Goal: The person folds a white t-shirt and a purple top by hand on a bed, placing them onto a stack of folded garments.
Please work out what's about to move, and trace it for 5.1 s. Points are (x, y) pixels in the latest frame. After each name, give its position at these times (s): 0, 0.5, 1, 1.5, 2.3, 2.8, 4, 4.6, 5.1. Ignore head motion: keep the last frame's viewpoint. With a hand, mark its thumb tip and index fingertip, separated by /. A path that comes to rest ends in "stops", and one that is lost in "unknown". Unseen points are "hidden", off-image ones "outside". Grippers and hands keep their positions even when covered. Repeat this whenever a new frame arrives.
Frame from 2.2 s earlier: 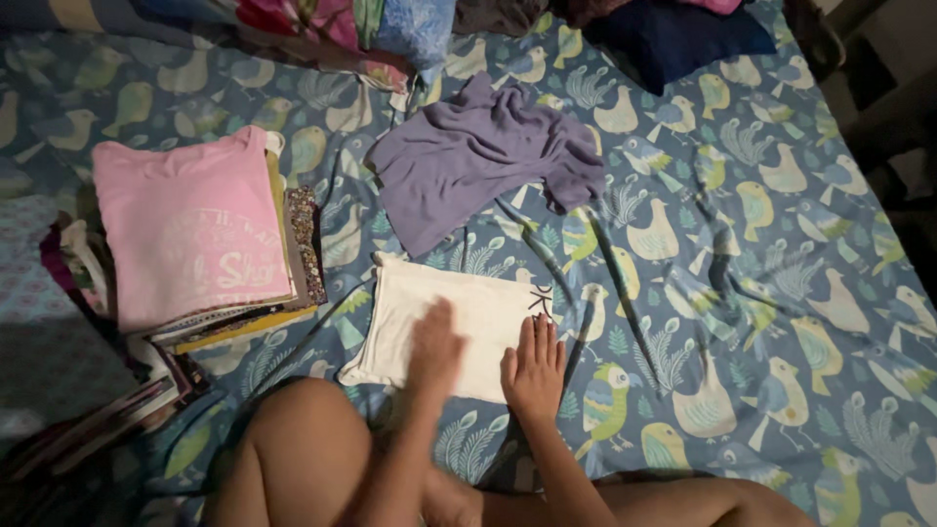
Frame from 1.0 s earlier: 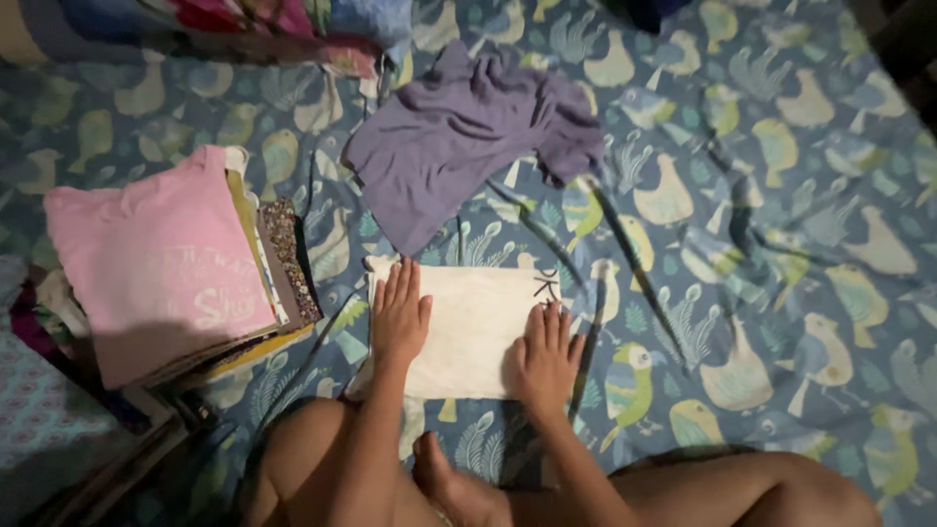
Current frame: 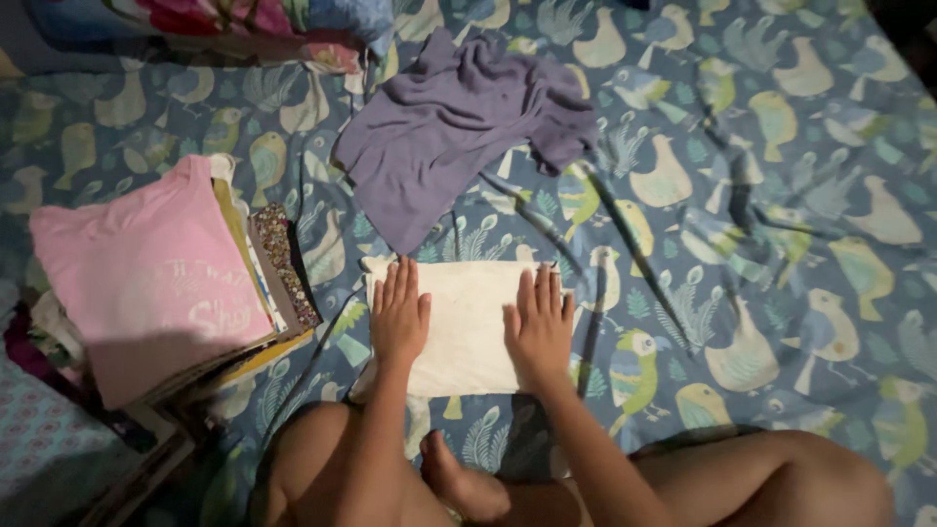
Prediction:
white t-shirt with black lettering: (463, 326) (468, 332) (397, 340) (398, 394) (368, 475) (119, 253) (154, 259) (172, 278) (172, 278)
left hand: (427, 295)/(411, 262) (418, 348)/(393, 327) (384, 360)/(400, 349) (357, 366)/(380, 344) (252, 501)/(295, 461) outside/(9, 233) (116, 256)/(64, 220) (132, 247)/(112, 220) (133, 253)/(114, 227)
right hand: (509, 306)/(529, 270) (546, 319)/(581, 300) (431, 414)/(420, 402) (467, 423)/(475, 400) (417, 427)/(411, 408) (166, 197)/(177, 172) (198, 220)/(182, 178) (131, 251)/(113, 208) (140, 271)/(123, 219)

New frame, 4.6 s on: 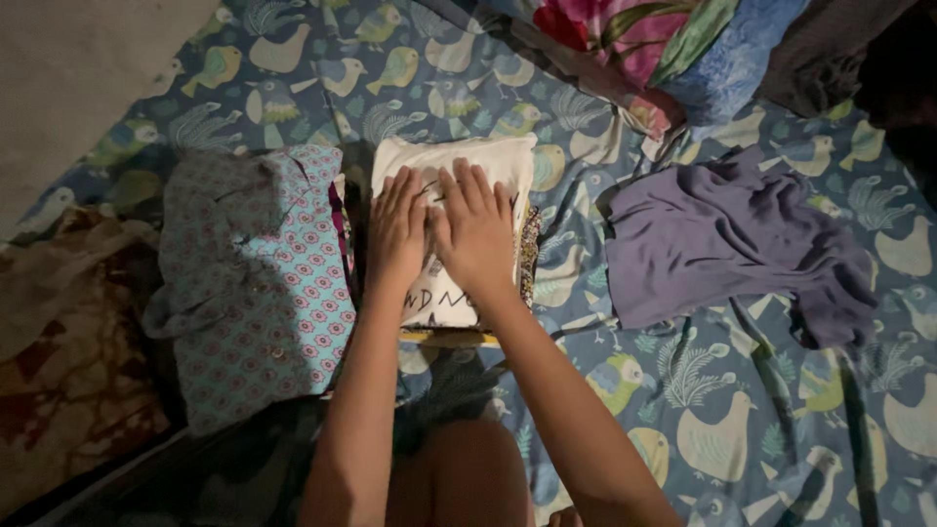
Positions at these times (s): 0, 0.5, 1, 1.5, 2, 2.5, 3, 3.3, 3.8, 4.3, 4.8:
purple top: (732, 242) (732, 242) (732, 242) (732, 242) (719, 254) (681, 379) (683, 490) (698, 505) (677, 505) (635, 493) (655, 490)
left hand: (419, 202)/(416, 171) (420, 209)/(415, 177) (418, 210)/(414, 179) (614, 353)/(619, 331) (596, 345)/(602, 336) outside outside outside (648, 443)/(632, 396) (545, 469)/(517, 416) (555, 434)/(558, 428)
right hand: (436, 214)/(446, 172) (439, 237)/(457, 189) (522, 376)/(538, 330) (683, 483)/(704, 452) (686, 493)/(710, 456) (687, 503)/(705, 482) outside outside outside outside outside

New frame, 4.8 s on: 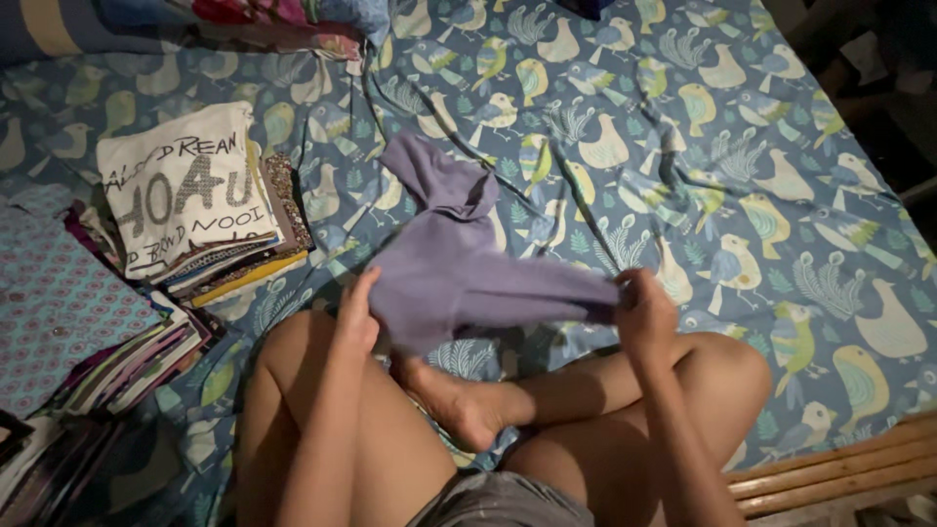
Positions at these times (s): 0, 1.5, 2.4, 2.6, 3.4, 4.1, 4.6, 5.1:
purple top: (457, 266) (490, 128) (502, 237) (497, 235) (498, 234) (500, 229) (497, 225) (495, 200)
left hand: (377, 275)/(384, 273) (344, 159)/(351, 156) (380, 281)/(365, 287) (380, 264)/(368, 271) (376, 247)/(371, 247) (443, 355)/(435, 312) (392, 335)/(390, 321) (365, 157)/(388, 170)
right hand: (614, 301)/(615, 282) (624, 187)/(629, 177) (621, 286)/(638, 284) (608, 286)/(633, 284) (624, 289)/(641, 288) (565, 310)/(568, 288) (623, 306)/(619, 300) (638, 218)/(638, 216)

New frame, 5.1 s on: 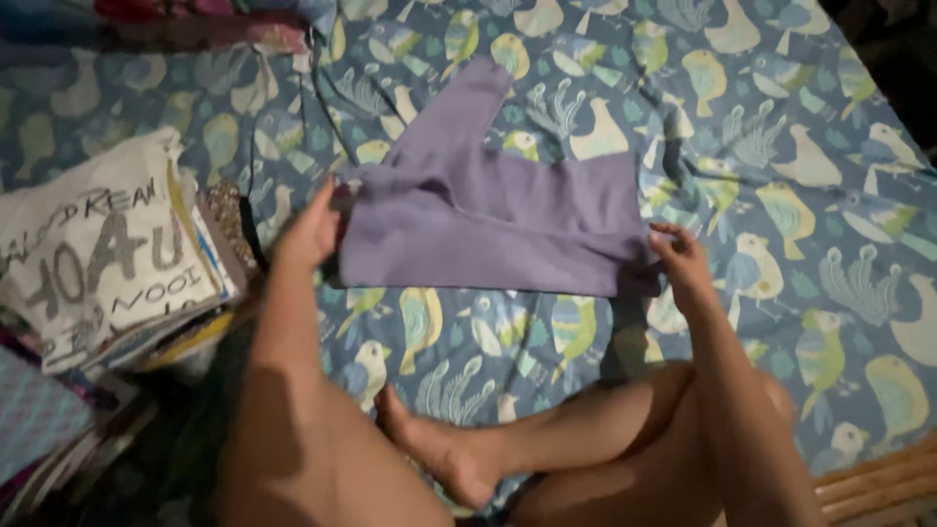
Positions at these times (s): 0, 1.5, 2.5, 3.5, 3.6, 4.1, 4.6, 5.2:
purple top: (486, 220) (494, 266) (497, 276) stops
left hand: (331, 181)/(360, 193) (363, 366)/(346, 355) (458, 324)/(435, 289) (407, 326)/(372, 301) (395, 327)/(359, 306) (398, 326)/(363, 304) (400, 325)/(365, 304) (394, 331)/(355, 306)
right hand: (653, 236)/(653, 231) (656, 310)/(660, 282) (617, 269)/(650, 250) (630, 275)/(676, 264) (593, 289)/(629, 271) (432, 334)/(436, 292) (631, 285)/(665, 266) (535, 320)/(560, 289)

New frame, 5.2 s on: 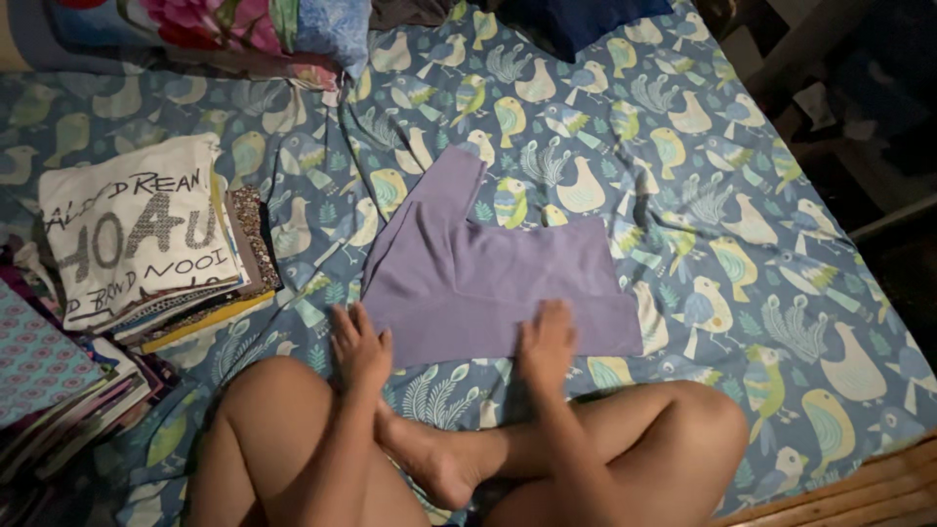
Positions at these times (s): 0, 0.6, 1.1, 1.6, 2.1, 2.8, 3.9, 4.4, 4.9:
left hand: (386, 328)/(352, 301) (367, 347)/(356, 319) (366, 343)/(347, 314) (367, 346)/(347, 316) (353, 337)/(356, 327) (415, 322)/(418, 318) (454, 360)/(450, 337) (454, 358)/(445, 350) (446, 341)/(443, 309)
right hand: (517, 327)/(541, 300) (447, 350)/(460, 315) (405, 256)/(385, 245) (466, 229)/(451, 220) (526, 307)/(523, 301) (494, 316)/(494, 298) (543, 325)/(557, 329) (539, 335)/(554, 335) (433, 331)/(442, 295)

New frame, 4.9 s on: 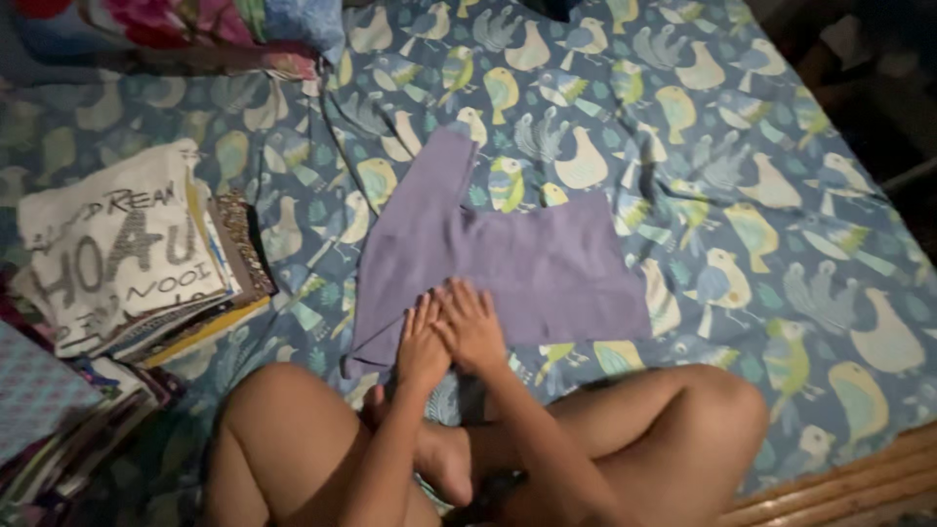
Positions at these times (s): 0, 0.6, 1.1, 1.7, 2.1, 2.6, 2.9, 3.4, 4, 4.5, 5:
purple top: (490, 268) (490, 268) (490, 268) (490, 268) (491, 265) (491, 268) (489, 268) (492, 306) (481, 314) stops
left hand: (450, 331)/(444, 298) (404, 328)/(373, 310) (405, 326)/(371, 309) (376, 268)/(356, 255) (387, 260)/(369, 253) (382, 281)/(368, 272) (378, 280)/(365, 273) (364, 283)/(365, 274) (478, 319)/(464, 301) (480, 333)/(476, 306) (459, 339)/(463, 315)
right hand: (434, 323)/(440, 285) (514, 293)/(531, 262) (492, 305)/(508, 268) (460, 302)/(469, 261) (462, 279)/(474, 240) (458, 157)/(479, 146) (449, 163)/(453, 159) (523, 398)/(491, 387) (583, 231)/(598, 209) (580, 234)/(592, 228) (631, 275)/(640, 265)

